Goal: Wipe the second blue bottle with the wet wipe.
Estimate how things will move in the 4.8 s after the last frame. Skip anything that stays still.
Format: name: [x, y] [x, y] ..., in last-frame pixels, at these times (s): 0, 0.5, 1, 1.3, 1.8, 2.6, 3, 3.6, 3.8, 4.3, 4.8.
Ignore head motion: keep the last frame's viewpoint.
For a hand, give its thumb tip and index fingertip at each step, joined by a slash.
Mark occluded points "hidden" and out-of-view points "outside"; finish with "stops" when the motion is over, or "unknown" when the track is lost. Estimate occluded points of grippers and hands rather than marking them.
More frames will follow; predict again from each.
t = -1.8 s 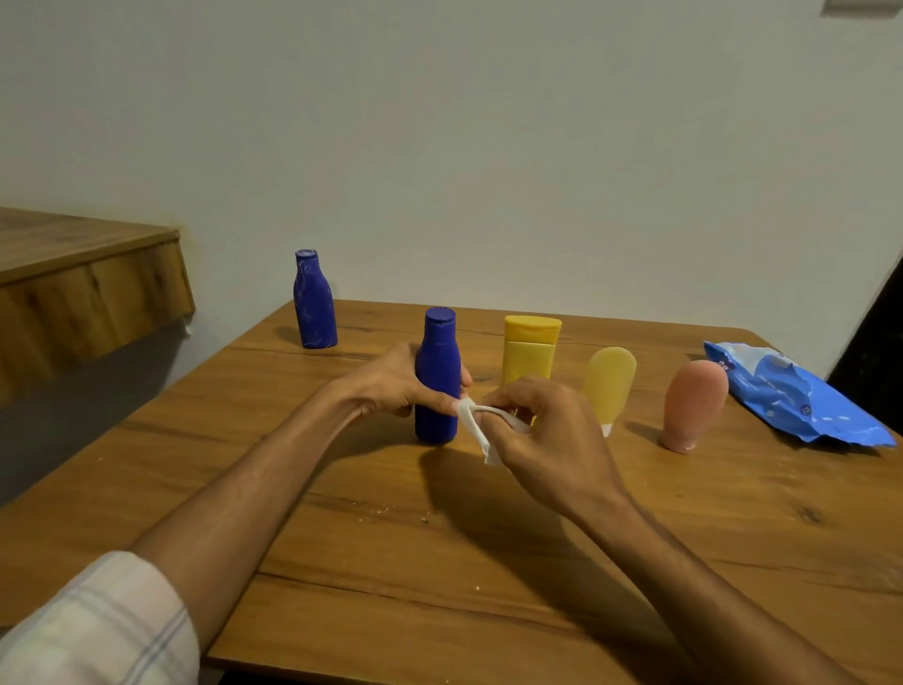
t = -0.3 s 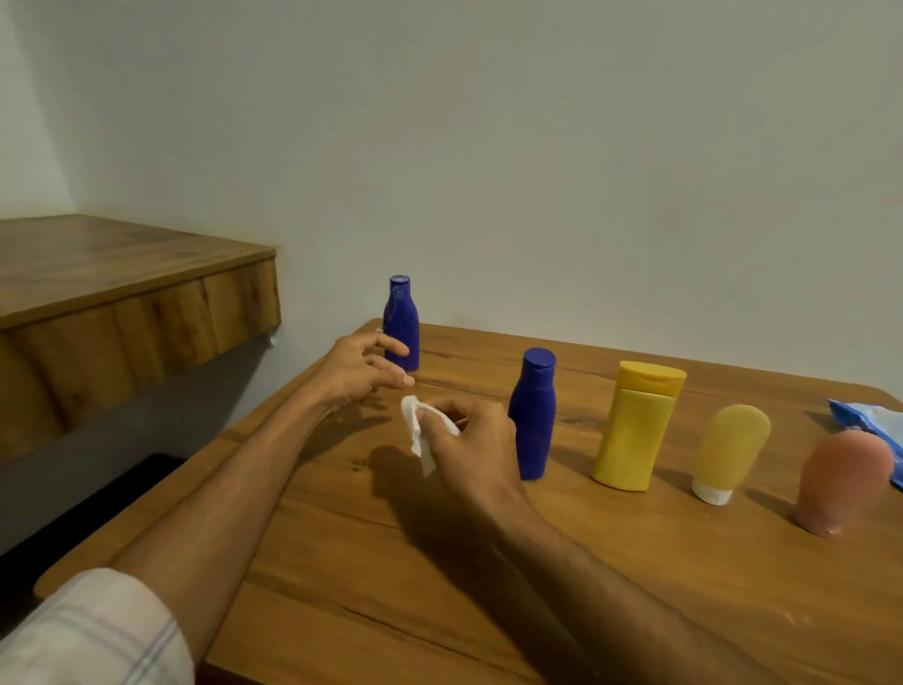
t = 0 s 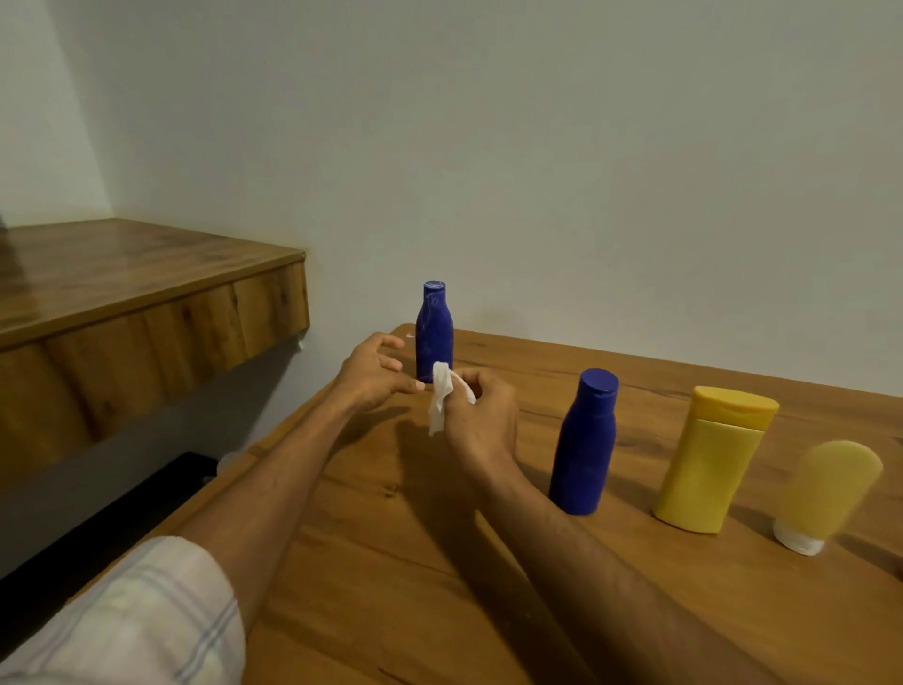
large blue bottle: [435, 332] [436, 331] [424, 331] [399, 306] [543, 339] [665, 460] [659, 468] [678, 478] [678, 480] [689, 488] [713, 495]
white wet wipe: [446, 393] [445, 384] [436, 387] [429, 375] [651, 355] [719, 528] [718, 570] [725, 576] [724, 582] [706, 634] [728, 614]
left hand: [423, 381]/[407, 347] [445, 370]/[416, 324] [449, 362]/[419, 330] [432, 338]/[405, 312] [588, 390]/[558, 328] [616, 412]/[678, 438] [640, 428]/[690, 452] [639, 431]/[728, 483] [632, 426]/[748, 491] [644, 428]/[762, 520] [675, 444]/[757, 517]
right hand: [442, 383]/[451, 371] [443, 375]/[454, 367] [434, 377]/[443, 368] [420, 365]/[429, 349] [660, 336]/[683, 307] [740, 540]/[734, 488] [730, 584]/[715, 526] [737, 584]/[712, 532] [731, 580]/[711, 544] [709, 626]/[679, 585] [734, 609]/[705, 567]

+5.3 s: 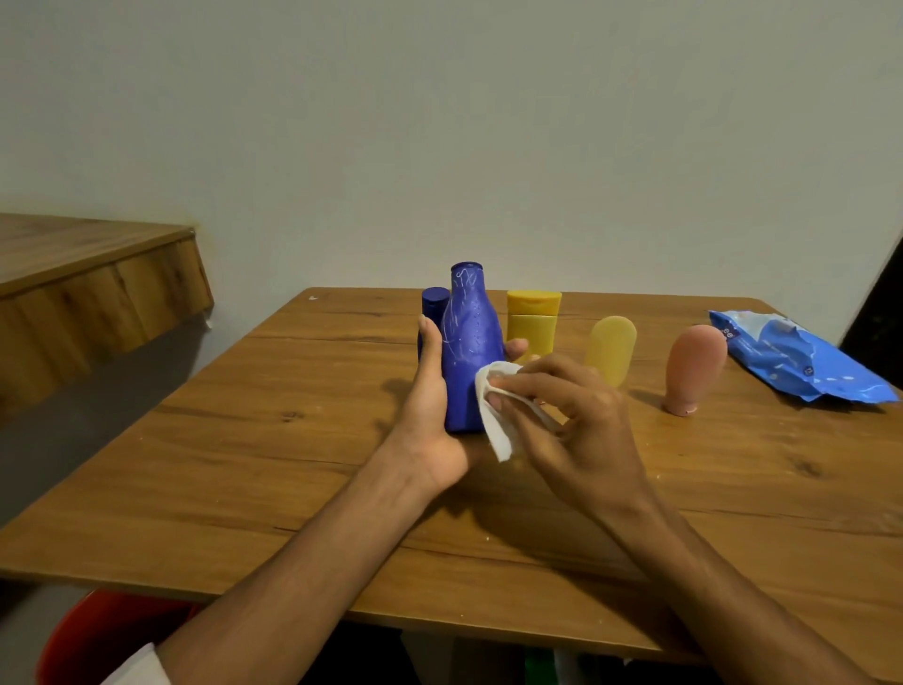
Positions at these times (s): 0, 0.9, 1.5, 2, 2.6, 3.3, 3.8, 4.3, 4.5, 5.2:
large blue bottle: [473, 349] [496, 355] [509, 354] [520, 369] [526, 392] [504, 377] [480, 357] [500, 364] stops
white wet wipe: [501, 407] [492, 411] [501, 406] [509, 385] [538, 357] [525, 371] [503, 398] [524, 372] [527, 370] [521, 375]
left hand: [433, 316]/[517, 343] [469, 321]/[530, 360] [479, 339]/[530, 372] [470, 336]/[535, 371] [503, 351]/[547, 383] [462, 328]/[524, 354] [429, 321]/[523, 354] [469, 319]/[502, 348] [462, 323]/[511, 351] [453, 327]/[508, 351]
right hand: [496, 399]/[494, 378] [494, 403]/[484, 377] [497, 397]/[494, 376] [512, 390]/[502, 357] [537, 376]/[531, 329] [528, 376]/[518, 347] [508, 407]/[496, 399] [531, 378]/[526, 349] [534, 376]/[528, 350] [529, 368]/[524, 339]

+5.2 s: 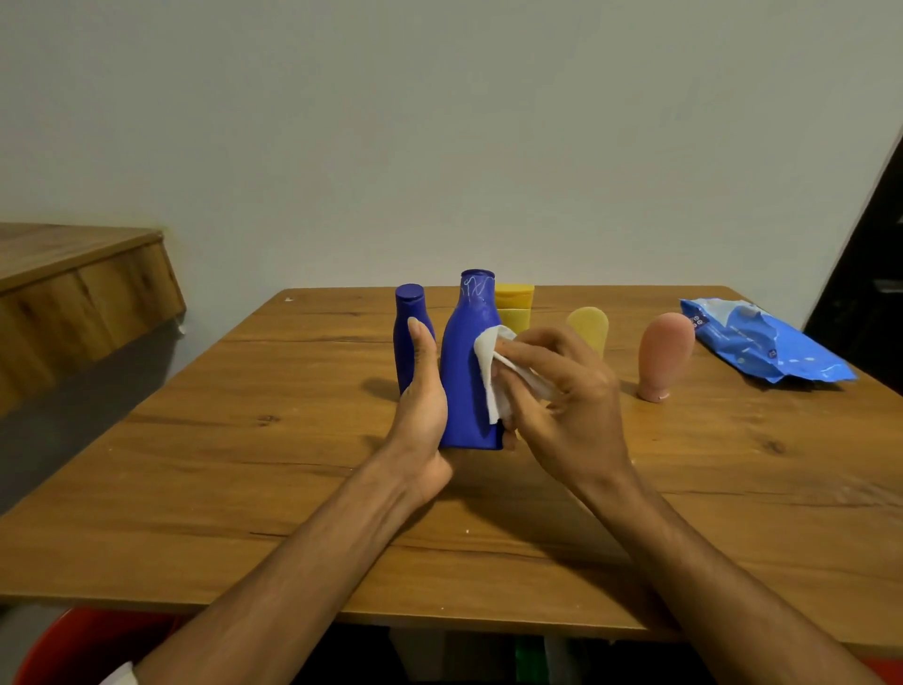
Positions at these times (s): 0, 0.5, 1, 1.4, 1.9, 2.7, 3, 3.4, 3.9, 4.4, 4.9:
large blue bottle: [471, 363] [465, 362] [443, 352] [460, 355] [469, 358] [484, 374] [494, 383] [504, 395] [506, 393] [502, 384] [498, 381]
white wet wipe: [495, 369] [489, 382] [475, 399] [494, 377] [503, 366] [513, 360] [527, 340] [520, 345] [526, 340] [535, 337] [540, 334]
left hand: [426, 323]/[483, 345] [421, 322]/[483, 342] [398, 315]/[484, 336] [423, 317]/[479, 337] [438, 321]/[491, 336] [454, 327]/[513, 368] [471, 338]/[520, 384] [496, 355]/[519, 387] [499, 355]/[521, 374] [480, 337]/[534, 384] [467, 330]/[542, 383]
right hand: [502, 361]/[497, 333] [492, 382]/[484, 358] [475, 399]/[470, 379] [494, 377]/[496, 349] [501, 364]/[506, 335] [517, 354]/[512, 331] [531, 339]/[531, 310] [515, 356]/[518, 320] [521, 356]/[520, 320] [544, 328]/[536, 299] [547, 321]/[538, 310]

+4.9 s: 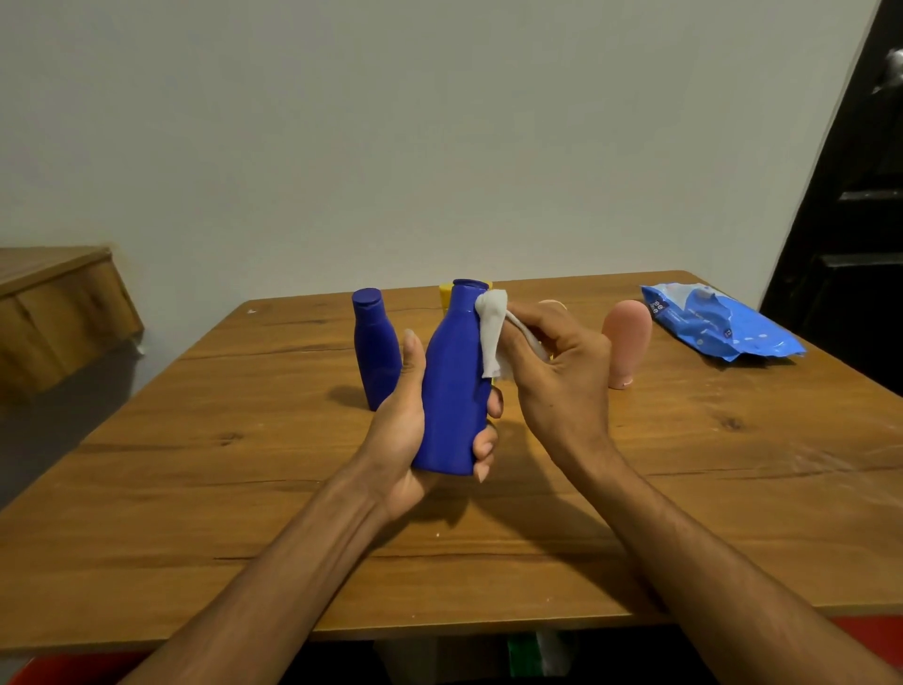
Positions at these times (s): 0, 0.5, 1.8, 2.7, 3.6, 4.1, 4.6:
large blue bottle: [456, 380] [462, 387] [456, 380] [452, 372] [422, 355] [422, 355] [430, 347]
white wet wipe: [495, 331] [504, 327] [489, 343] [476, 349] [441, 406] [443, 403] [434, 406]
left hand: [421, 331]/[501, 379] [436, 337]/[505, 390] [423, 339]/[484, 363] [419, 336]/[454, 354] [385, 326]/[440, 346] [389, 326]/[447, 348] [379, 323]/[455, 346]
right hand: [502, 316]/[492, 307] [510, 313]/[505, 297] [494, 327]/[482, 320] [480, 342]/[479, 318] [440, 400]/[430, 380] [443, 396]/[432, 374] [435, 395]/[423, 369]

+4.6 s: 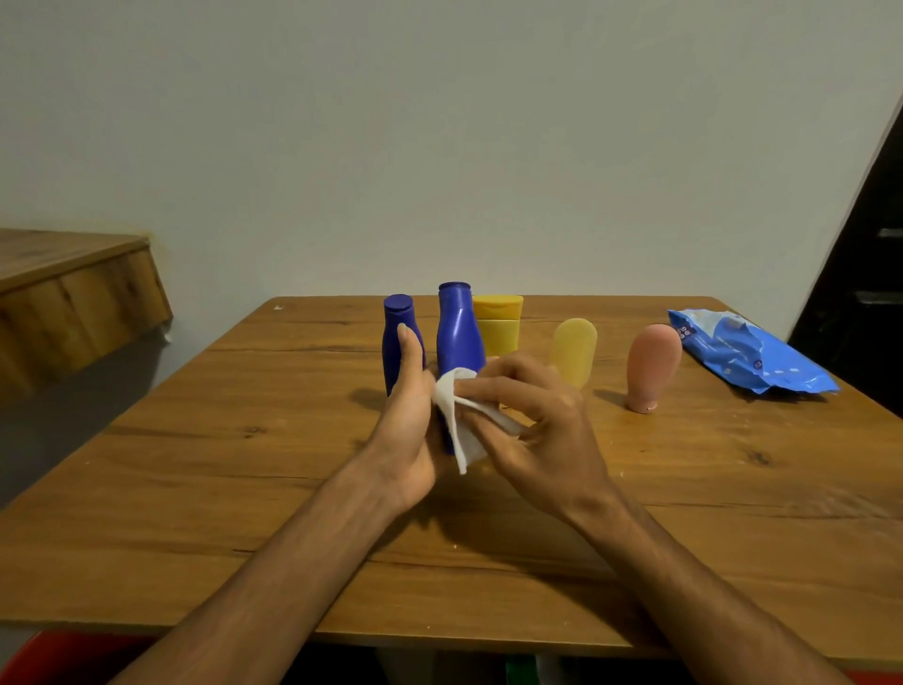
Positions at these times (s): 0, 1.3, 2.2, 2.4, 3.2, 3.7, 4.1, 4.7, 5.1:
large blue bottle: [459, 356] [466, 350] [464, 352] [474, 357] [488, 360] [481, 356] [458, 352] [450, 356] [461, 366]
white wet wipe: [461, 415] [493, 382] [459, 424] [462, 426] [472, 406] [469, 409] [473, 412] [477, 402] [486, 390]
left hand: [411, 329]/[483, 357] [412, 332]/[474, 338] [392, 324]/[485, 336] [406, 327]/[484, 344] [453, 349]/[510, 375] [437, 332]/[501, 367] [425, 328]/[487, 352] [424, 329]/[480, 350] [434, 336]/[483, 353]
right hand: [464, 404]/[453, 378] [495, 372]/[500, 351] [457, 421]/[447, 394] [460, 427]/[447, 393] [472, 411]/[462, 377] [470, 409]/[455, 379] [478, 404]/[466, 381] [479, 391]/[476, 372] [490, 379]/[486, 356]

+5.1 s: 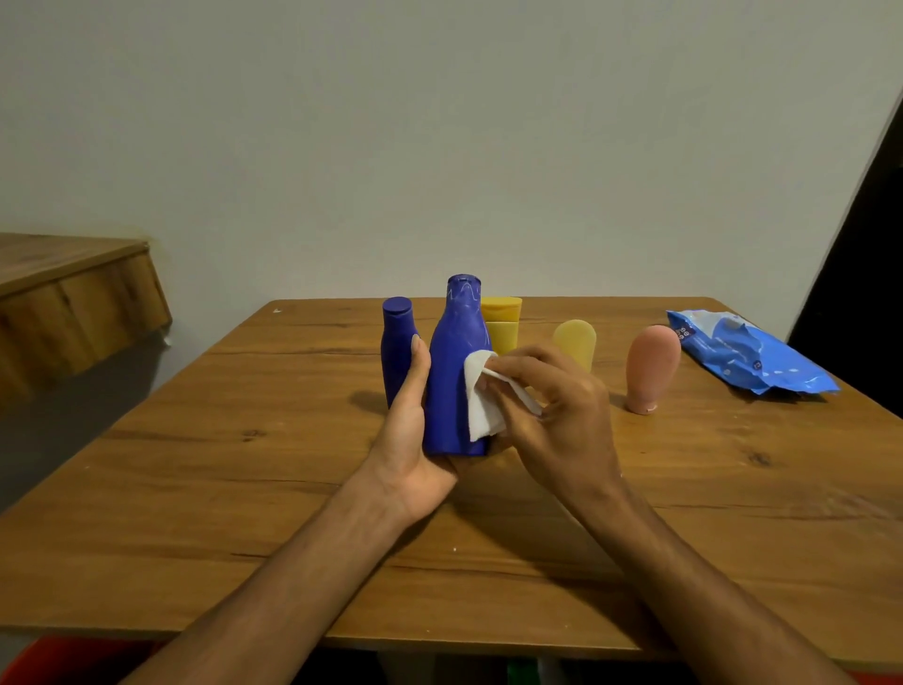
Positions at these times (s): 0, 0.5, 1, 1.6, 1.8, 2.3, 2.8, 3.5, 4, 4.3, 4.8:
large blue bottle: [459, 369] [467, 379] [472, 387] [485, 395] [494, 395] [495, 386] [486, 391] [483, 386] stops
white wet wipe: [484, 393] [495, 379] [491, 375] [506, 354] [529, 340] [532, 338] [522, 343] [533, 342] [524, 349] [509, 352] [530, 353]
left hand: [432, 339]/[481, 356] [451, 342]/[508, 364] [459, 348]/[502, 378] [480, 363]/[503, 379] [487, 370]/[503, 376] [489, 373]/[501, 373] [468, 351]/[510, 383] [459, 348]/[523, 389] [456, 349]/[523, 386] stops
right hand: [488, 382]/[484, 358] [500, 374]/[497, 340] [491, 385]/[493, 340] [502, 380]/[507, 330] [527, 366]/[528, 310] [532, 360]/[531, 309] [525, 361]/[526, 309] [538, 348]/[531, 318] [525, 351]/[517, 329] [516, 363]/[510, 321] [524, 350]/[518, 324]

